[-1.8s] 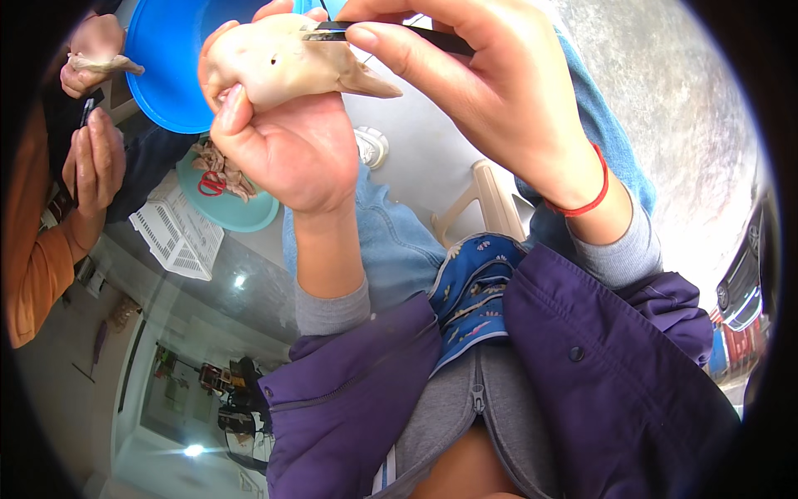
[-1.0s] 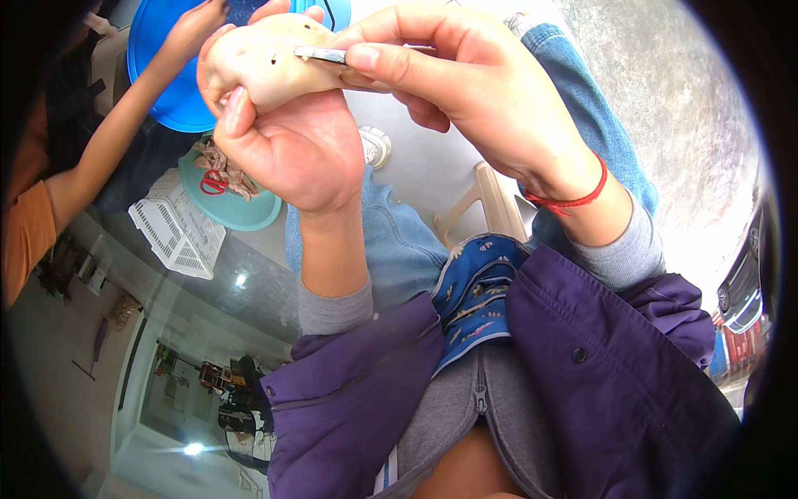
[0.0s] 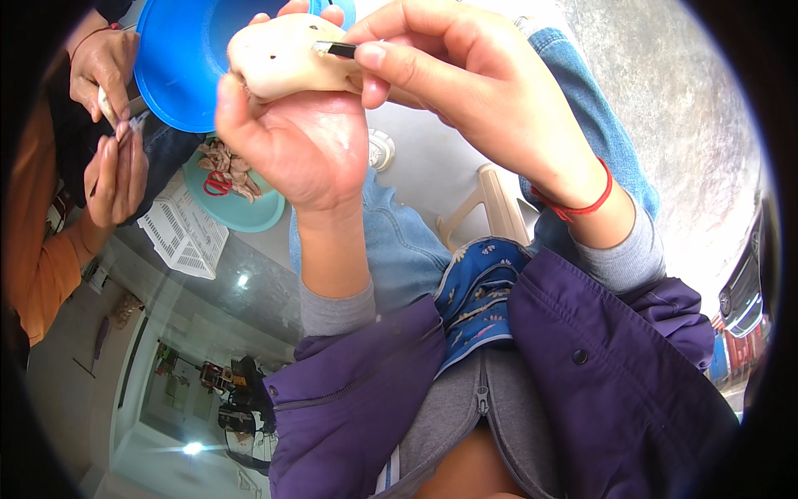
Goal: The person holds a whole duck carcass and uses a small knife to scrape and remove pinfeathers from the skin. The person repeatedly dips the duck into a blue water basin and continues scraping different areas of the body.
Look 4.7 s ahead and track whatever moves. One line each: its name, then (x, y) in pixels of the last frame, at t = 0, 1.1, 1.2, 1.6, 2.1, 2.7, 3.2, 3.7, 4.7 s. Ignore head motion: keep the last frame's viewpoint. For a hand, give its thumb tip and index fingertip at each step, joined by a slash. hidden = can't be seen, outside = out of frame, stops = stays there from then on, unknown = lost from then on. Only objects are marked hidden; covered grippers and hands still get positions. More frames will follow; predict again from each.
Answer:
pale raw duck head: (297, 57) (286, 66) (286, 66) (290, 65) (286, 66) (290, 66) (287, 68) (298, 66) (319, 51)
black metal tweezers: (359, 52) (343, 62) (342, 64) (344, 67) (341, 65) (340, 67) (339, 67) (384, 64) (442, 25)
left hand: (220, 94)/(248, 25) (239, 87)/(236, 36) (241, 85)/(240, 34) (236, 89)/(246, 34) (229, 90)/(241, 35) (241, 86)/(245, 34) (234, 94)/(246, 40) (238, 85)/(260, 25) (307, 71)/(267, 13)
right hand: (363, 60)/(335, 64) (350, 59)/(331, 76) (354, 61)/(339, 78) (346, 68)/(347, 92) (353, 62)/(344, 85) (348, 62)/(338, 87) (351, 58)/(345, 95) (363, 38)/(344, 64) outside/(402, 11)

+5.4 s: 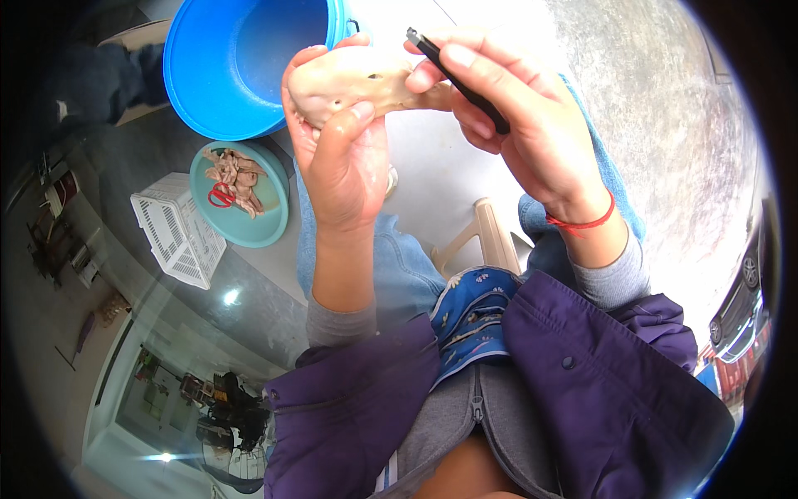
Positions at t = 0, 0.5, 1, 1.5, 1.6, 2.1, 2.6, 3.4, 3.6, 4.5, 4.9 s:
pale raw duck head: (364, 82) (376, 106) (365, 105) (372, 103) (372, 103) (367, 108) (363, 108) (353, 122) (351, 125) (351, 127) (364, 104)
black metal tweezers: (459, 81) (450, 79) (433, 104) (422, 97) (423, 94) (442, 87) (447, 84) (452, 91) (446, 96) stops
left hand: (363, 105)/(313, 41) (374, 106)/(335, 45) (367, 103)/(332, 52) (372, 102)/(341, 48) (371, 102)/(343, 49) (350, 102)/(339, 48) (293, 91)/(330, 43) (304, 81)/(356, 47) (304, 82)/(360, 51) (317, 80)/(366, 59) (291, 81)/(348, 51)
right hand: (452, 59)/(410, 48) (455, 92)/(424, 60) (447, 109)/(419, 89) (450, 106)/(427, 87) (447, 103)/(426, 83) (451, 93)/(430, 76) (447, 92)/(423, 67) (445, 100)/(421, 72) (441, 107)/(417, 79) (442, 108)/(416, 83) (447, 108)/(423, 79)

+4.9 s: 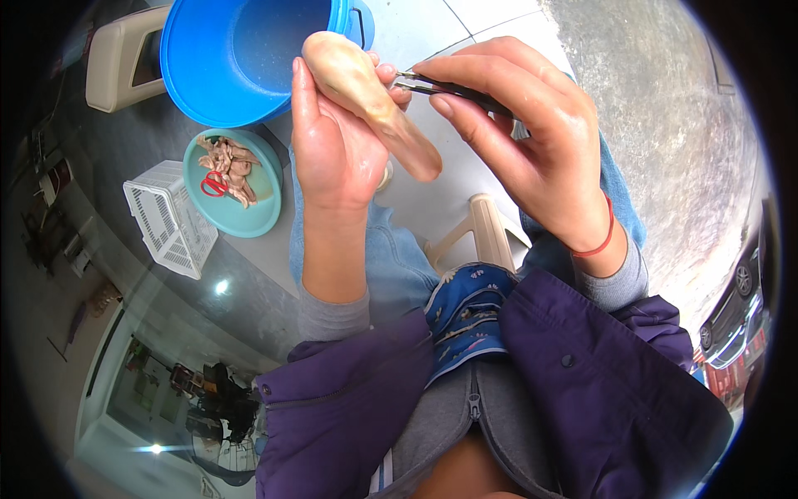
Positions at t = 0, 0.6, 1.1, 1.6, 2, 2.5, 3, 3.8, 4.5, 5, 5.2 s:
pale raw duck head: (362, 94) (368, 80) (283, 31) (316, 54) (226, 118) (180, 145) (290, 105) (336, 71) (347, 61) (353, 78) (340, 87)
black metal tweezers: (454, 90) (483, 78) (453, 64) (474, 31) (278, 11) (285, 18) (399, 58) (365, 64) (402, 63) (376, 63) (412, 36)
left hand: (288, 68)/(348, 39) (291, 70)/(341, 33) (296, 24)/(265, 25) (323, 45)/(257, 16) (202, 115)/(216, 96) (159, 145)/(169, 117) (237, 97)/(283, 58) (275, 65)/(310, 31) (312, 56)/(334, 30) (274, 56)/(352, 33) (258, 56)/(344, 38)
right hand: (448, 99)/(425, 68) (457, 85)/(444, 57) (450, 78)/(438, 54) (457, 37)/(452, 15) (284, 9)/(280, 8) (292, 23)/(285, 20) (378, 61)/(362, 36) (400, 79)/(357, 64) (383, 67)/(380, 59) (375, 77)/(379, 75) (389, 48)/(391, 38)

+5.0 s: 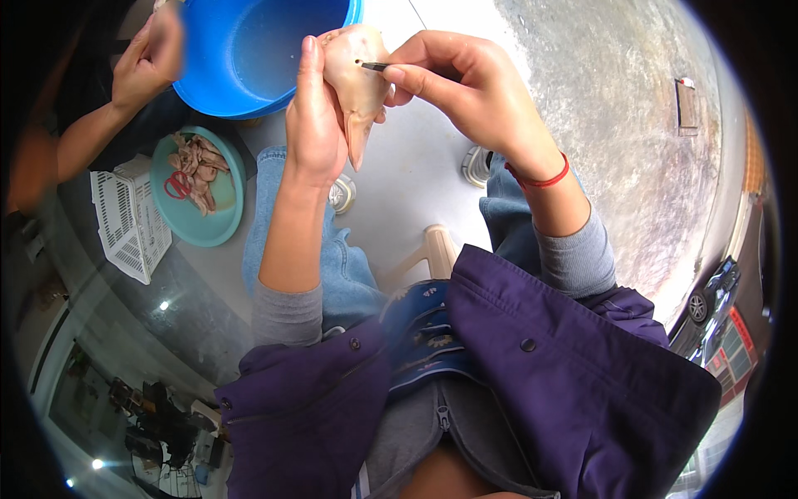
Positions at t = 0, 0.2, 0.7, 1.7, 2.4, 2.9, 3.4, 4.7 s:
pale raw duck head: (357, 81) (344, 86) (324, 97) (342, 103) (336, 98) (337, 100) (317, 97) (318, 97)
black metal tweezers: (387, 67) (422, 51) (404, 65) (403, 69) (419, 80) (411, 80) (427, 69) (404, 95)
left hand: (295, 44)/(365, 42) (280, 41)/(359, 44) (317, 56)/(358, 78) (338, 56)/(374, 90) (304, 55)/(361, 75) (311, 57)/(359, 74) (322, 56)/(353, 65) (321, 48)/(398, 41)
right hand: (385, 78)/(385, 80) (401, 56)/(402, 50) (389, 73)/(383, 52) (403, 71)/(391, 76) (413, 90)/(406, 75) (414, 89)/(409, 75) (414, 77)/(414, 66) (397, 103)/(401, 94)

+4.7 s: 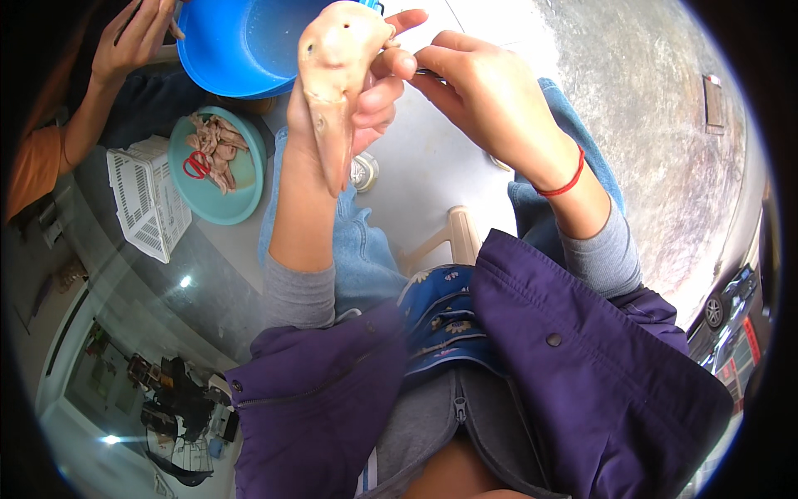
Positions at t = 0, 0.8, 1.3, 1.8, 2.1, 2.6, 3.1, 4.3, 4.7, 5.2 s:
pale raw duck head: (333, 75) (330, 69) (355, 65) (355, 77) (375, 79) (380, 86) (383, 84) (381, 86) (382, 88) (373, 90)
black metal tweezers: (426, 72) (427, 68) (436, 67) (432, 55) (441, 46) (429, 58) (419, 58) (428, 58) (427, 61) (447, 56)
left hand: (334, 24)/(418, 16) (281, 15)/outside (296, 13)/(371, 6) (305, 16)/(346, 5) (352, 17)/outside (358, 37)/(335, 2) (360, 36)/(339, 3) (351, 35)/(343, 3) (345, 35)/(346, 6) (329, 30)/(342, 8)
right hand: (418, 81)/(423, 72) (428, 71)/(429, 63) (439, 65)/(447, 59) (429, 66)/(425, 53) (441, 64)/(437, 52) (431, 73)/(434, 61) (429, 75)/(433, 68) (430, 73)/(429, 63) (424, 71)/(423, 62) (431, 66)/(430, 54)

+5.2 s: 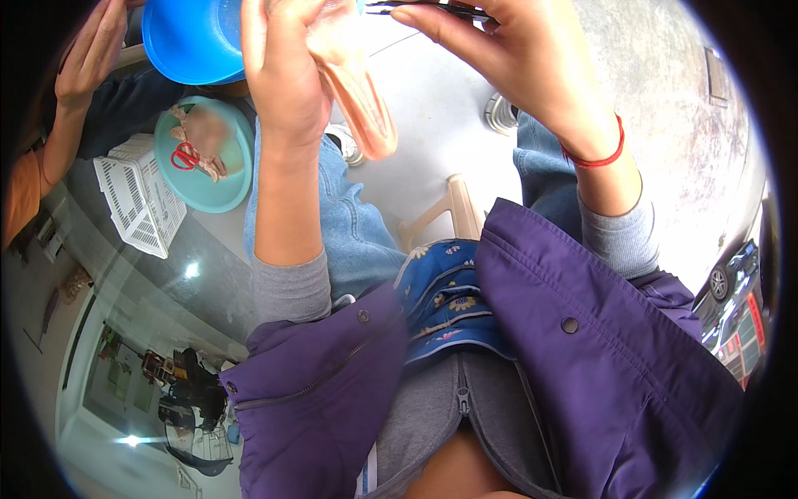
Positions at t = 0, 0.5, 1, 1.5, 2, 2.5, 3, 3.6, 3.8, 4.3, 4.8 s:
pale raw duck head: (344, 55) (325, 50) (301, 57) (303, 55) (261, 59) (254, 60) (322, 86) (393, 149) (395, 146) (410, 150) (418, 157)
black metal tweezers: (426, 9) (425, 25) (418, 53) (418, 56) (448, 24) (461, 22) (457, 82) (515, 127) (526, 136) (535, 147) (500, 165)
left hand: outside (249, 4)/outside (225, 10)/outside (228, 11)/outside (211, 12)/outside (190, 17)/outside (250, 31)/outside (303, 89)/(404, 50) (345, 86)/(389, 55) (330, 96)/(400, 45) (377, 105)/(399, 52)
right hand: (407, 20)/(406, 8) (416, 32)/(418, 22) (419, 54)/(416, 42) (424, 58)/(421, 46) (438, 41)/(419, 24) (443, 30)/(446, 21) (446, 89)/(449, 76) (502, 135)/(499, 120) (512, 137)/(501, 120) (507, 156)/(502, 134) (492, 176)/(489, 157)

